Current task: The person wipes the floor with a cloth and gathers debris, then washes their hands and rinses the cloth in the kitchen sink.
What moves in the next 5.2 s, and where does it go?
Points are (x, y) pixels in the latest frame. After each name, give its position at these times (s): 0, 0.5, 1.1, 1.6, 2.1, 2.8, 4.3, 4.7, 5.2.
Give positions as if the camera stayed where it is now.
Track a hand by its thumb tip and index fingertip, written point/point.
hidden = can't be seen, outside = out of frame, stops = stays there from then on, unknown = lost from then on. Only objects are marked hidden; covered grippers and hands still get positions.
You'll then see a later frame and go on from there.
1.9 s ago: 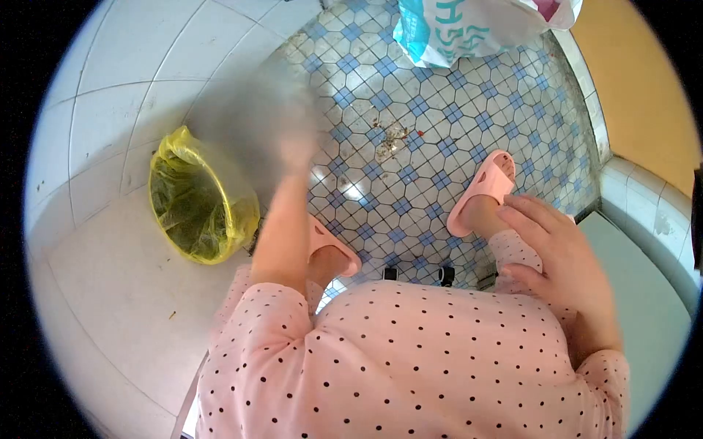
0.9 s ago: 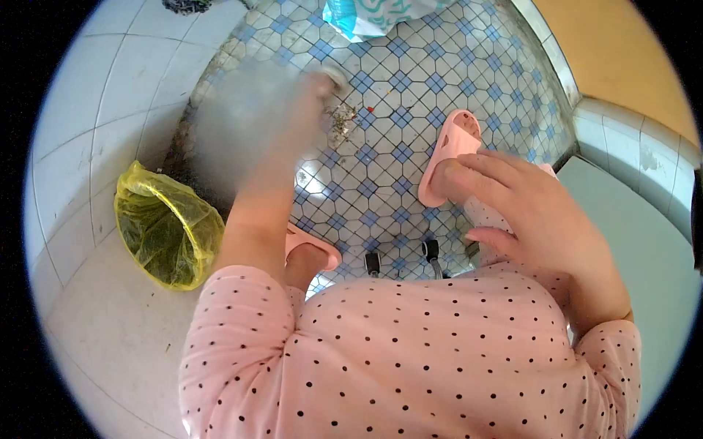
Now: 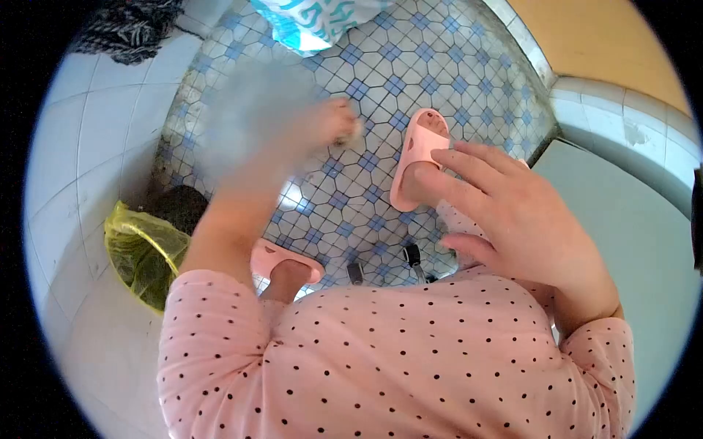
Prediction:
crumpled white wiping rag: (349, 131) (307, 151) (286, 151) (293, 156) (188, 68) hidden (314, 174) (312, 170) (309, 166)
small pile of debris: hidden hidden (306, 151) (312, 154) (232, 38) hidden hidden hidden hidden
left hand: (339, 133)/(350, 131) (288, 161)/(302, 151) (276, 170)/(279, 149) (303, 174)/(286, 153) (186, 62)/(167, 25) unknown
right hand: (463, 239)/(427, 177) (429, 256)/(406, 201) (318, 161)/(297, 132) (307, 163)/(301, 143) (207, 25)/outside outside (327, 185)/(321, 176) (291, 112)/(288, 109) (323, 99)/(320, 95)

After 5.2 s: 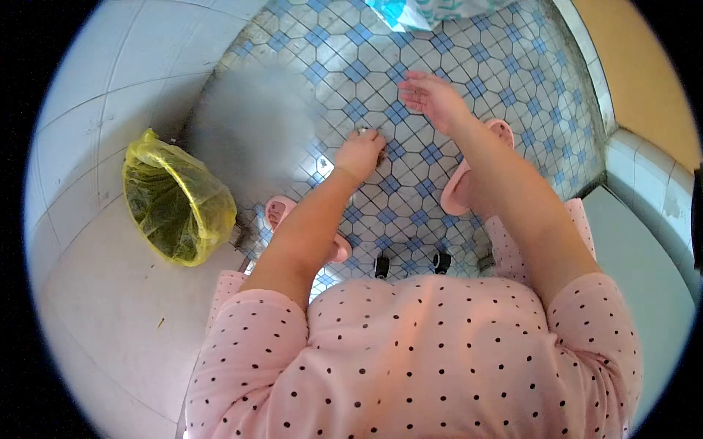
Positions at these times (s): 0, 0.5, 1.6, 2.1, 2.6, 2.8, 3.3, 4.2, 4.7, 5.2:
crumpled white wiping rag: (371, 143) (301, 89) (317, 77) (297, 90) (344, 114) (349, 169) (407, 101) (372, 150) (358, 129) hidden
left hand: (373, 154)/(378, 144) (305, 117)/(305, 88) (313, 92)/(307, 76) (295, 103)/(288, 89) (336, 121)/(335, 112) (347, 183)/(347, 173) (395, 111)/(399, 101) (365, 158)/(362, 153) (359, 148)/(354, 132) (334, 121)/(331, 106)
right hand: (412, 78)/(406, 73) (414, 82)/(407, 79) (415, 82)/(411, 77) (394, 72)/(389, 69) (391, 64)/(385, 63) (391, 63)/(383, 62) (523, 208)/(516, 167) (501, 250)/(484, 179) (492, 311)/(475, 253) (490, 298)/(493, 254)

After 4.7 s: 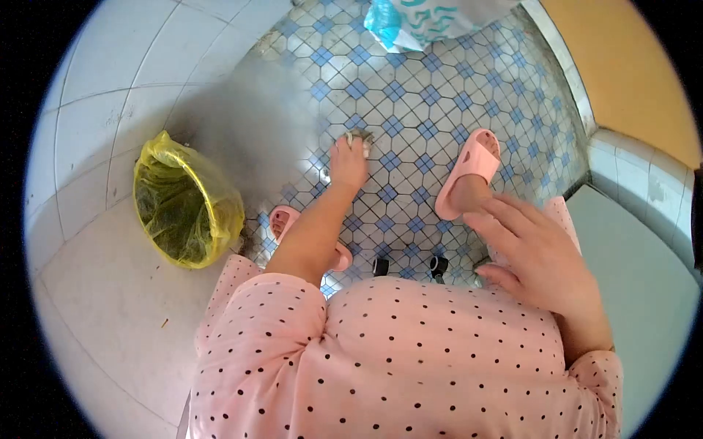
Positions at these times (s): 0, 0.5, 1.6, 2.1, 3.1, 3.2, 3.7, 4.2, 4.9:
white and teal plastic bag: (431, 20) (431, 20) (431, 20) outside (263, 77) (266, 74) (232, 73) (232, 73) hidden
left hand: (360, 158)/(355, 144) (338, 133)/(335, 119) unknown
right hand: (492, 274)/(471, 216) (489, 272)/(487, 230) (520, 291)/(519, 250) (513, 252)/(509, 206) (480, 278)/(468, 237) (480, 282)/(464, 241) (430, 220)/(419, 169) unknown

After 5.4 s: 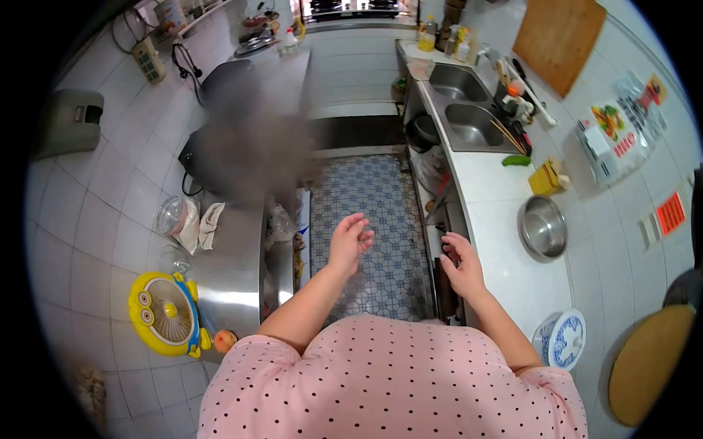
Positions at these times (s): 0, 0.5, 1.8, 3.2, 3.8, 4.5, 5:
left hand: (360, 222)/(362, 214) (370, 128)/(370, 126) (445, 46)/(449, 50) (480, 77)/(477, 78) (470, 85)/(473, 88) stops
right hand: (443, 258)/(445, 240) (443, 144)/(444, 134) (477, 39)/(487, 37) (479, 86)/(476, 83) (475, 84)/(472, 82) (471, 84)/(470, 86) (477, 83)/(473, 81)

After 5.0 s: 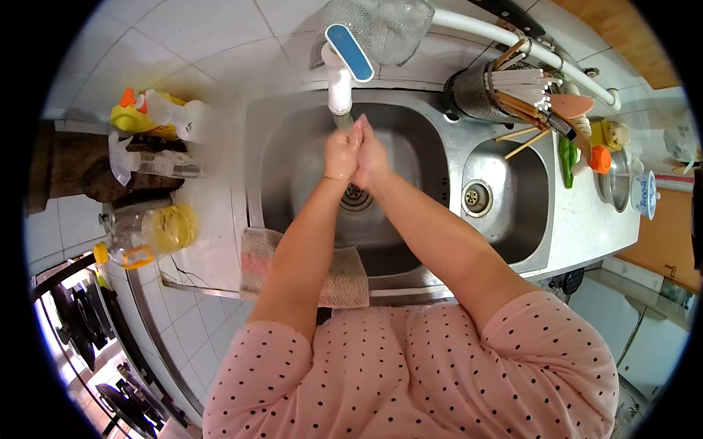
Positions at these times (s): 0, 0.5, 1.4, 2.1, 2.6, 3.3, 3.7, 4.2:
blue and white faucet handle: (349, 53) (349, 53) (349, 53) (349, 53) (349, 53) (340, 38) (339, 60) (337, 57)
left hand: (354, 124)/(360, 137) (355, 138)/(357, 126) (332, 118)/(347, 117) (329, 137)/(349, 121) (343, 128)/(361, 127) (376, 115)/(372, 119) (359, 162)/(354, 144) (315, 208)/(319, 199)
right hand: (355, 119)/(341, 128) (348, 110)/(339, 121) (353, 130)/(342, 118) (352, 107)/(335, 98) (330, 140)/(329, 135) (379, 90)/(325, 50) (347, 83)/(324, 53) (387, 222)/(377, 214)

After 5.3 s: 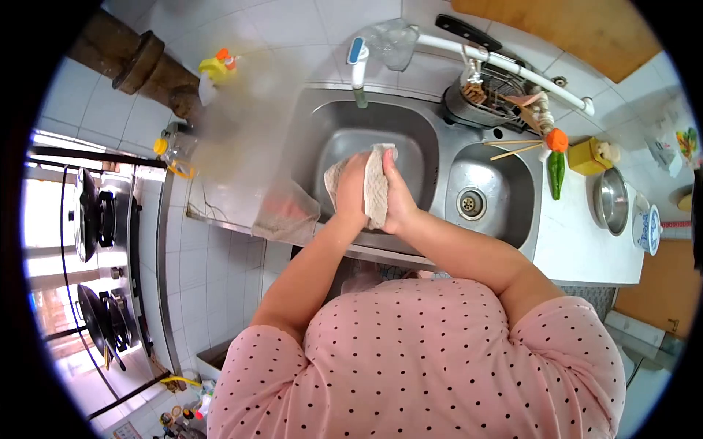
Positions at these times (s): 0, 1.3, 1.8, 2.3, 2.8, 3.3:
beige dishcloth: (371, 184) (367, 147) (477, 255) (580, 227) (484, 269) (320, 211)
left hand: (375, 161)/(374, 149) (347, 129)/(378, 130) (474, 277)/(494, 259) (580, 243)/(584, 223) (478, 280)/(495, 273) (311, 206)/(312, 195)
right hand: (390, 151)/(352, 158) (435, 194)/(440, 175) (532, 285)/(538, 274) (556, 330)/(562, 323) (569, 291)/(573, 280) (488, 252)/(489, 234)

